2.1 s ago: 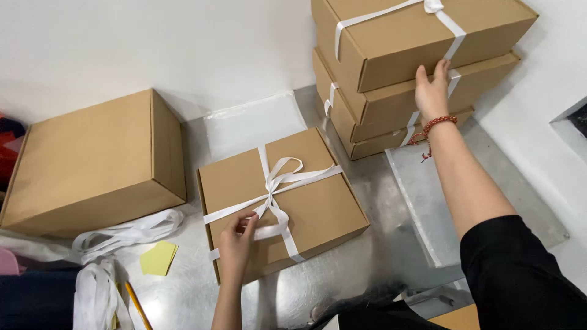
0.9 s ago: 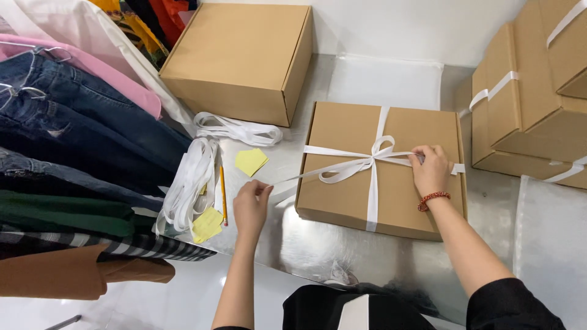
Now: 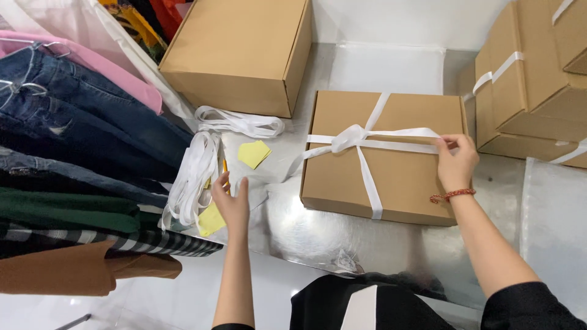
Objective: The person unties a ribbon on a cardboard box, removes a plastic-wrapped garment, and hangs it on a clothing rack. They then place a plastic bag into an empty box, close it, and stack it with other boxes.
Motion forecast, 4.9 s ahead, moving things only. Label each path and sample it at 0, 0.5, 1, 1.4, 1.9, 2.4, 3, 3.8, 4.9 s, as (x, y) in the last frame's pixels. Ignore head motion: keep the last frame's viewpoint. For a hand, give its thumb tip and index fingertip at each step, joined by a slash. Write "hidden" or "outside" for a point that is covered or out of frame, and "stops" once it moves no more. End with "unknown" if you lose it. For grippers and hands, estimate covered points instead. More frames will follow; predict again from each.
brown cardboard mailer box: (383, 154) (383, 154) (383, 154) (383, 154) (383, 154) (386, 155) (386, 152) (377, 154) (434, 205)
white ribbon: (356, 138) (381, 148) (390, 150) (390, 151) (365, 147) (348, 141) (361, 140) (361, 140) (330, 128)
left hand: (247, 180)/(227, 173) (363, 150)/(359, 134) (405, 135)/(398, 125) (420, 113)/(423, 105) (352, 36)/(359, 25) (284, 43)/(292, 29) (279, 122)/(283, 116) (388, 172)/(389, 155) (296, 93)/(297, 89)
right hand: (438, 140)/(442, 139) outside (401, 187)/(411, 185) (401, 190)/(404, 180) outside (455, 188)/(464, 184) (444, 176)/(444, 178) (460, 192)/(452, 184) (563, 251)/(536, 232)

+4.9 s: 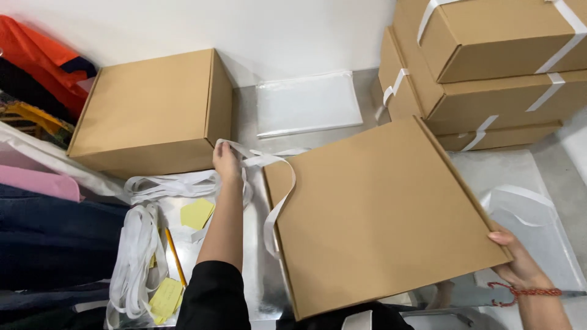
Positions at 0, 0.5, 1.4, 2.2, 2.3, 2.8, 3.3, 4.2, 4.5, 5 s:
brown cardboard mailer box: (381, 215) (387, 218) (323, 190) (325, 196) (326, 198) (309, 133) stops
white ribbon: (271, 165) (281, 186) (248, 233) outside outside outside outside outside outside outside
left hand: (224, 143)/(225, 139) (270, 164)/(271, 148) (277, 264)/(276, 266) outside outside outside outside outside outside outside
right hand: (489, 232)/(467, 219) (508, 252)/(488, 237) (430, 225)/(417, 215) (395, 190)/(382, 189) (392, 195)/(383, 194) (324, 323)/(312, 304) outside outside outside outside

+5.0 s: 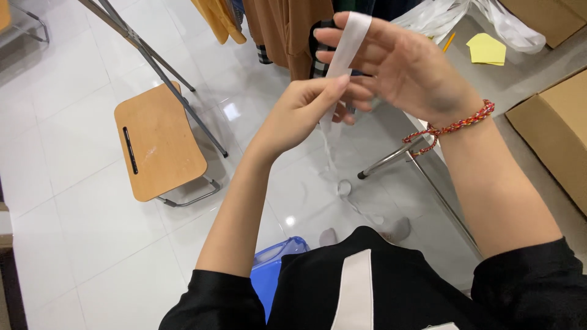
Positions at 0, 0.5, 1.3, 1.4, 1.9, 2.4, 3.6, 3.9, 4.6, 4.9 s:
white ribbon: (339, 73) (314, 91) (352, 107) (357, 104) (345, 118) (295, 125) (378, 125) (380, 132) (383, 90) (386, 85)
left hand: (346, 79)/(369, 101) (257, 2)/outside (345, 109)/(352, 117) (350, 111)/(367, 112) (367, 109)/(387, 106) (253, 52)/(282, 46) (374, 189)/(386, 196) (358, 193)/(366, 205) (386, 103)/(376, 83) (396, 102)/(390, 100)
right hand: (402, 39)/(337, 20) (349, 168)/(356, 184) (352, 95)/(340, 90) (357, 83)/(346, 84) (342, 85)/(327, 72) (334, 171)/(327, 179) (406, 59)/(401, 48) (421, 65)/(414, 63) (387, 53)/(372, 44) (392, 40)/(377, 35)

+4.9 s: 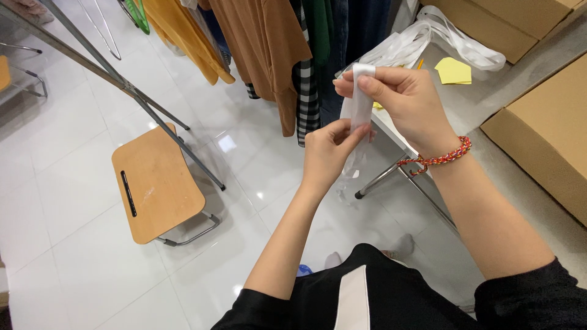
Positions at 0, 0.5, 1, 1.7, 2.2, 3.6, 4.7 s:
white ribbon: (360, 115) (365, 108) (361, 109) (369, 102) (372, 113) (306, 119) (333, 172)
left hand: (372, 127)/(368, 126) (365, 172)/(369, 178) (333, 164)/(328, 152) (367, 173)/(377, 186) (355, 181)/(354, 168) (281, 48)/(296, 58) (274, 179)/(284, 179)
right hand: (359, 78)/(346, 74) (367, 47)/(355, 48) (367, 54)/(352, 56) (385, 8)/(374, 15) (405, 1)/(419, 12) (327, 189)/(329, 198) (361, 160)/(363, 176)

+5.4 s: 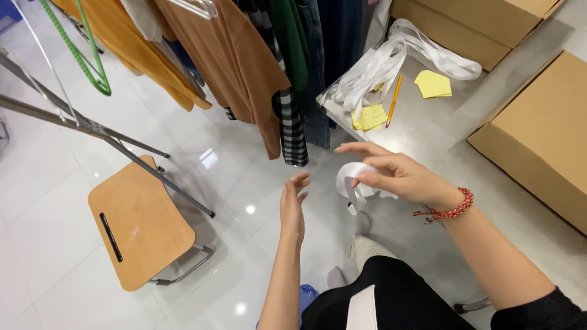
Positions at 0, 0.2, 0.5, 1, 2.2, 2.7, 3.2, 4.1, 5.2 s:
brown cardboard mailer box: (541, 138) (541, 138) (541, 138) (541, 138) (541, 138) (541, 138) outside outside (566, 111)
white ribbon: (356, 183) (360, 162) (371, 90) (385, 66) (378, 75) (370, 79) stops
left hand: (285, 177)/(307, 174) (337, 138)/(350, 123) (387, 103)/(379, 109) (374, 74)/(369, 74) (366, 67)/(366, 63) (415, 81)/(418, 78) (494, 114)/(475, 124) (522, 97)/(527, 118) (446, 123)/(429, 112)
right hand: (358, 179)/(352, 186) (354, 128)/(344, 139) (381, 50)/(372, 48) (412, 34)/(414, 26) (398, 75)/(418, 75) (437, 110)/(437, 109) outside/(552, 206) outside/(578, 218) outside

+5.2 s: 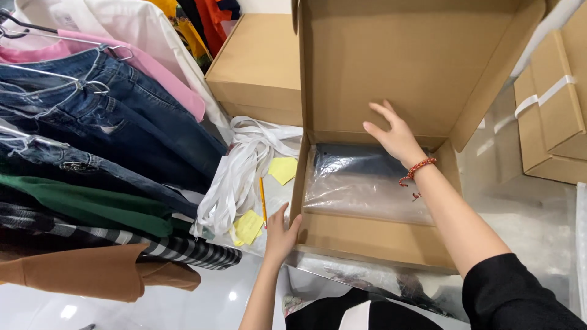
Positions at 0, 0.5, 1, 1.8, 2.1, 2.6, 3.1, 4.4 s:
dark garment in clear plastic bag: (365, 182) (370, 181) (371, 173) (385, 150) (387, 157) (415, 210) (389, 234) (369, 248)
left hand: (301, 215)/(287, 204) (325, 219)/(326, 181) (320, 187)/(319, 153) (318, 129)/(310, 112) (319, 146)/(297, 115) (327, 194)/(297, 175) (331, 219)/(329, 225) (311, 321)/outside
right hand: (363, 124)/(370, 103) (417, 211)/(419, 170) (432, 209)/(417, 178) (451, 158)/(468, 133) (471, 140)/(481, 122) (498, 210)/(497, 168) (574, 291)/(532, 235) (312, 328)/outside

